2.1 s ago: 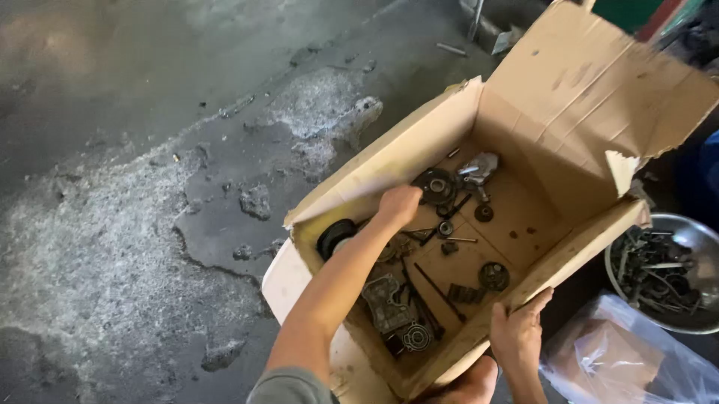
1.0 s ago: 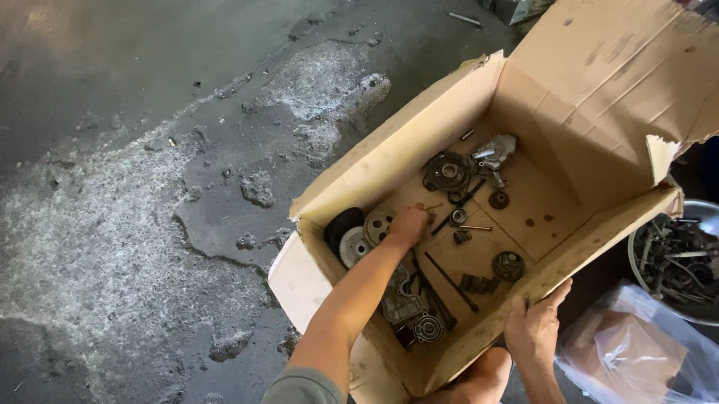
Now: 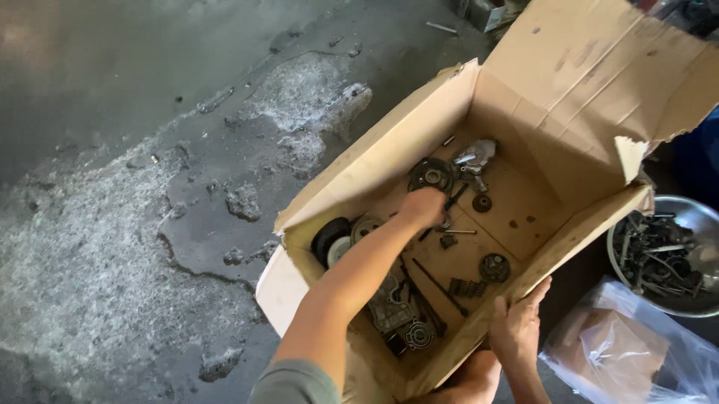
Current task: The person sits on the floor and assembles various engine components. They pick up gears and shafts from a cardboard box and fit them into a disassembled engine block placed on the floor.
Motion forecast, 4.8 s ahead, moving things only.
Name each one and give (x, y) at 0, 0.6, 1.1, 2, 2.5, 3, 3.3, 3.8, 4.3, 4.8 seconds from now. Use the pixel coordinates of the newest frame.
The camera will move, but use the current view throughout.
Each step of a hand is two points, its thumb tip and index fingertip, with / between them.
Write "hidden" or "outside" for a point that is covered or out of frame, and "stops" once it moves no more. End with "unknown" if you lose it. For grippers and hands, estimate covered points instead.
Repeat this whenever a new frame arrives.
small steel double gear: (482, 203) (483, 201) (516, 229) (667, 360) outside outside outside outside outside outside
open cardboard box: (466, 215) (453, 221) (445, 221) (442, 207) stops
left hand: (438, 216)/(435, 210) (476, 217)/(490, 200) (467, 227)/(481, 211) (550, 275)/(554, 298) outside outside outside outside outside outside
right hand: (502, 299)/(554, 281) (493, 302)/(549, 281) (489, 304)/(548, 286) (523, 343)/(535, 322) outside outside outside outside outside outside

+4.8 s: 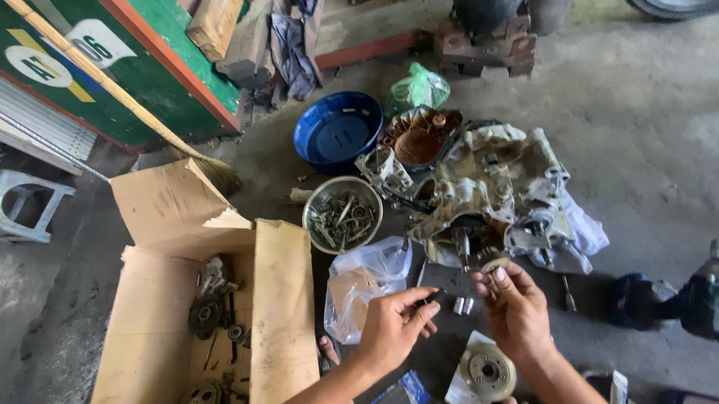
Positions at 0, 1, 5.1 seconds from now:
small steel double gear: (492, 265) (485, 306) hidden
large toothed steel gear: (206, 314) (206, 314) (229, 311)
left hand: (435, 308)/(437, 293) (432, 311)/(437, 306) (197, 314)/(197, 308)
right hand: (502, 272)/(497, 267) (494, 309)/(484, 292) (384, 335)/(381, 316)

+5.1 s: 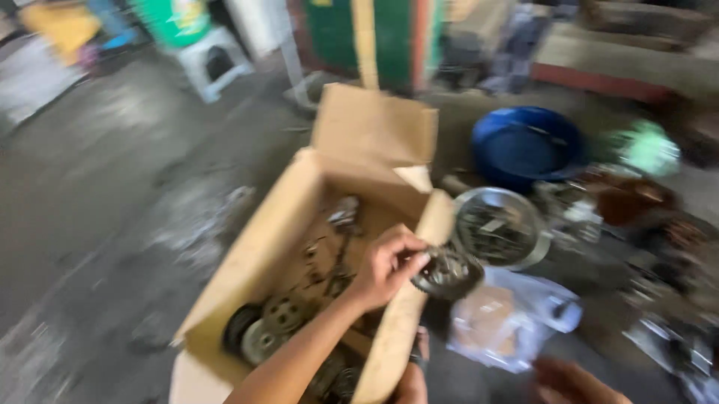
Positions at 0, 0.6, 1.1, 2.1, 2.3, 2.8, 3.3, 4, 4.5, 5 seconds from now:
large toothed steel gear: (447, 272) outside outside outside outside outside outside hidden hidden hidden
left hand: (422, 257)/(421, 250) outside (711, 382)/(700, 367) outside outside outside outside (405, 246)/(411, 247) (344, 293)/(336, 292) (333, 279)/(335, 275)
right hand: (544, 383)/(540, 362) outside outside outside outside (703, 377)/outside (716, 369)/outside unknown

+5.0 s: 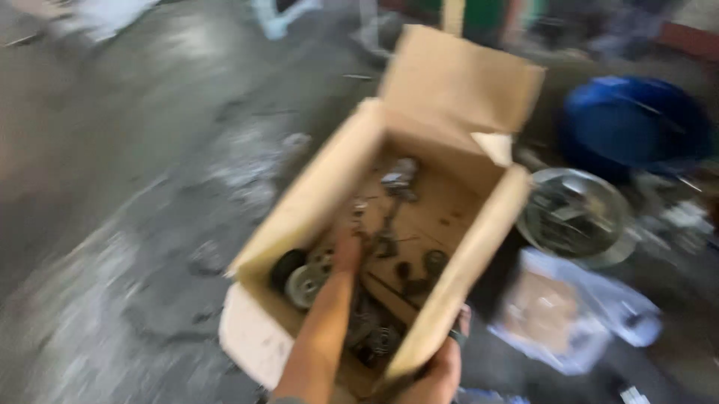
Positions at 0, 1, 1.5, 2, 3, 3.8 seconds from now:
small needle roller bearing: hidden (684, 388) outside outside outside outside
left hand: (361, 236)/(363, 232) outside/(686, 397) outside outside outside outside
right hand: (665, 387)/(675, 376) outside outside outside outside outside

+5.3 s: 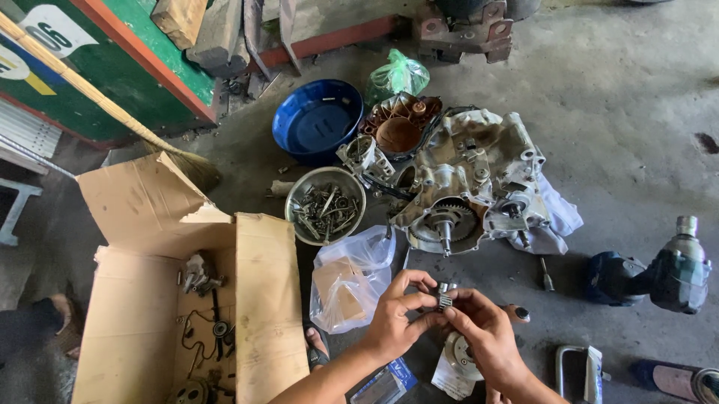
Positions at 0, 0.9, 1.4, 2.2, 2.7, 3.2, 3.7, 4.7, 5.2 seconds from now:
large toothed steel gear: (446, 222) (446, 222) (446, 222) (462, 217) (458, 216) (458, 219) (448, 217) stops
small needle roller bearing: (445, 300) (443, 236) hidden hidden hidden hidden hidden hidden hidden
left hand: (445, 317)/(440, 305) (412, 292)/(410, 279) (445, 202)/(439, 196) (437, 202)/(428, 205) (439, 204)/(432, 206) (436, 203)/(430, 206) (437, 220)/(431, 185) (434, 222)/(432, 169) (392, 248)/(375, 207)
right hand: (453, 310)/(448, 299) (440, 243)/(449, 224) (441, 242)/(449, 226) (441, 241)/(451, 223) (438, 237)/(450, 220) (443, 242)/(449, 222) (446, 254)/(458, 226) (449, 261)/(451, 229) (457, 282)/(459, 253)

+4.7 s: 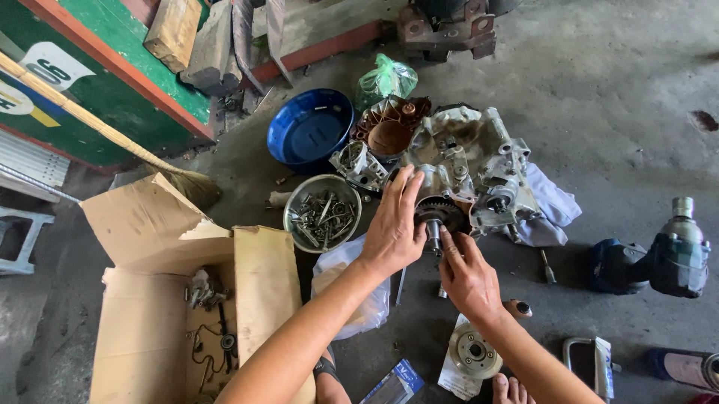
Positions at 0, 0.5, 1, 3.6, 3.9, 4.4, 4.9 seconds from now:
small steel double gear: hidden hidden hidden (199, 315) (366, 302) (435, 228) (428, 198)
left hand: (424, 223)/(415, 172) (383, 252)/(362, 213) (266, 356)/(238, 354) (216, 321)/(182, 307) (347, 317)/(340, 280) (427, 242)/(411, 199) (413, 209)/(399, 189)
right hand: (444, 260)/(442, 229) (453, 281)/(453, 252) (448, 326)/(443, 303) (402, 375)/(390, 355) (386, 325)/(385, 287) (447, 239)/(449, 226) (440, 204)/(444, 196)

